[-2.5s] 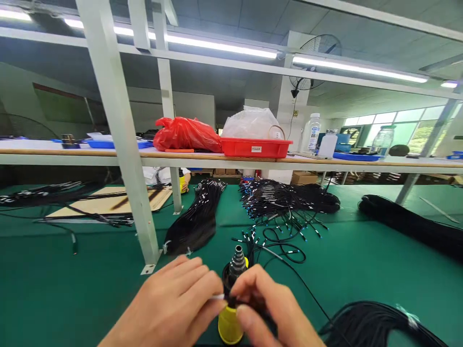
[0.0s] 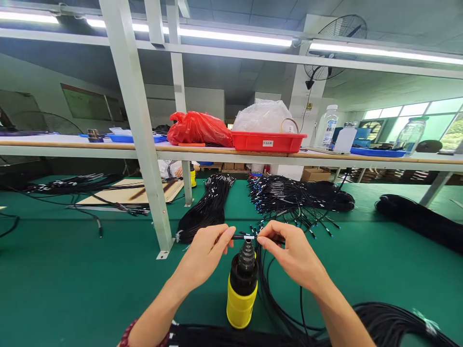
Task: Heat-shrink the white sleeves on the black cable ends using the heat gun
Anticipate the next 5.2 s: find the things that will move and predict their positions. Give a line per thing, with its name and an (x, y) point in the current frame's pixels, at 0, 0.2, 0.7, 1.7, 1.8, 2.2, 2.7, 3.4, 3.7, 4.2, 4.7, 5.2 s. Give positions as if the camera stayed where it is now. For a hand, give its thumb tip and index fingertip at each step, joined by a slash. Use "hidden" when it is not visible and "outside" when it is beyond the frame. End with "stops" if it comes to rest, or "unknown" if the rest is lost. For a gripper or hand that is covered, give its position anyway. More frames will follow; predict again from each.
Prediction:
left hand: (237, 226)/(231, 251) (238, 229)/(232, 249) (235, 229)/(231, 247) (236, 228)/(230, 253) (237, 231)/(232, 249) (235, 226)/(227, 252) (236, 227)/(228, 252) (196, 287)/(200, 284) (168, 334)/(177, 331) unknown
right hand: (259, 237)/(260, 245) (259, 237)/(259, 243) (260, 235)/(257, 245) (260, 237)/(266, 255) (260, 236)/(263, 250) (259, 235)/(263, 252) (259, 233)/(265, 253) (286, 240)/(282, 231) (294, 245)/(291, 237) (298, 238)/(295, 229) (277, 268)/(264, 252) (262, 242)/(271, 255)

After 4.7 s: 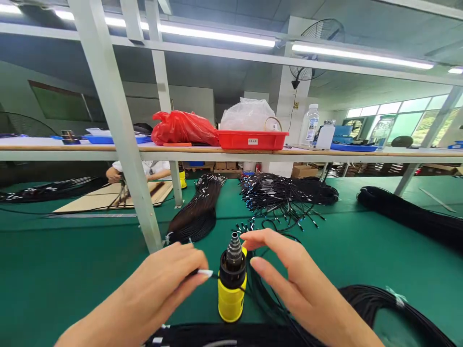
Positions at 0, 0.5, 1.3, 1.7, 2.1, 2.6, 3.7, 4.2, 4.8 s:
black cable with white sleeve: hidden (234, 241) (235, 234) stops
right hand: (256, 259)/(245, 245) (245, 237)/(253, 248) (243, 231)/(252, 238) (243, 231)/(252, 236) (245, 232)/(245, 240) (245, 232)/(245, 240) (243, 231)/(246, 246) (242, 231)/(247, 249) (243, 232)/(245, 245)

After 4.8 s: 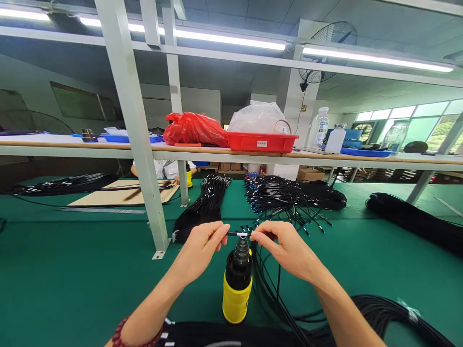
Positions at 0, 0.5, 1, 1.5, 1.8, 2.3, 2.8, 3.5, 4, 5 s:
black cable with white sleeve: (243, 233) (244, 231) (258, 224) hidden hidden hidden hidden hidden hidden hidden
black cable with white sleeve: hidden hidden hidden hidden hidden (158, 279) (232, 240) (242, 234) stops
left hand: (231, 224)/(224, 247) (232, 228)/(229, 236) (225, 225)/(225, 232) (171, 333)/(177, 331) (172, 321)/(175, 325) (167, 286)/(158, 294) (231, 242)/(225, 253) (229, 228)/(218, 248) (232, 228)/(222, 243) (233, 224)/(225, 245)
right hand: (252, 232)/(253, 246) (253, 232)/(254, 240) (263, 218)/(260, 226) (281, 253)/(282, 257) (280, 250)/(278, 252) (270, 243)/(265, 246) (250, 240)/(256, 253) (248, 230)/(264, 239) (249, 231)/(264, 239) (254, 229)/(258, 242)

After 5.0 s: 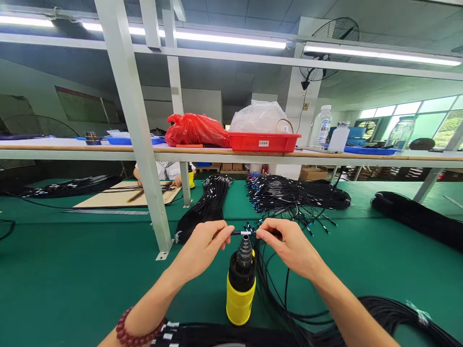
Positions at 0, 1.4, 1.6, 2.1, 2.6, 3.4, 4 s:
left hand: (235, 225)/(228, 246) (236, 229)/(235, 229) (235, 226)/(235, 237) (237, 229)/(238, 234) (238, 230)/(241, 234) (235, 227)/(228, 246) (235, 226)/(228, 246)

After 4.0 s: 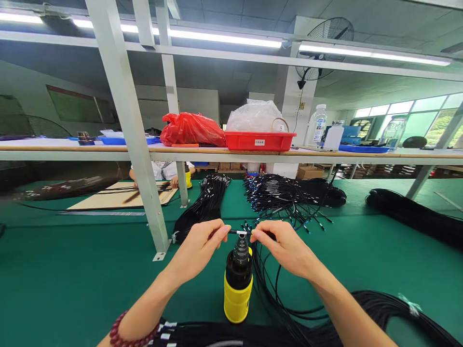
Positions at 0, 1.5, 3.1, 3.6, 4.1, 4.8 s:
right hand: (252, 230)/(253, 245) (273, 263)/(272, 256) unknown

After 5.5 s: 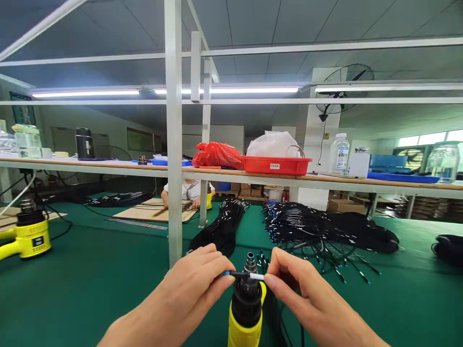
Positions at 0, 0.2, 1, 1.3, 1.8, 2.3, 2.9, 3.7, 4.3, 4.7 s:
black cable with white sleeve: (256, 277) (257, 264) (251, 250) stops
left hand: (230, 281)/(237, 277) (234, 265)/(231, 275) (239, 242)/(232, 261) (239, 245)/(233, 259) (239, 237)/(235, 263) (240, 243)/(237, 256) (240, 245)/(237, 255) (240, 244)/(241, 248) (239, 240)/(234, 262) (240, 240)/(238, 252)
right hand: (264, 272)/(275, 291) (265, 260)/(278, 275) (259, 248)/(266, 258) (260, 249)/(266, 258) (263, 248)/(266, 261) stops

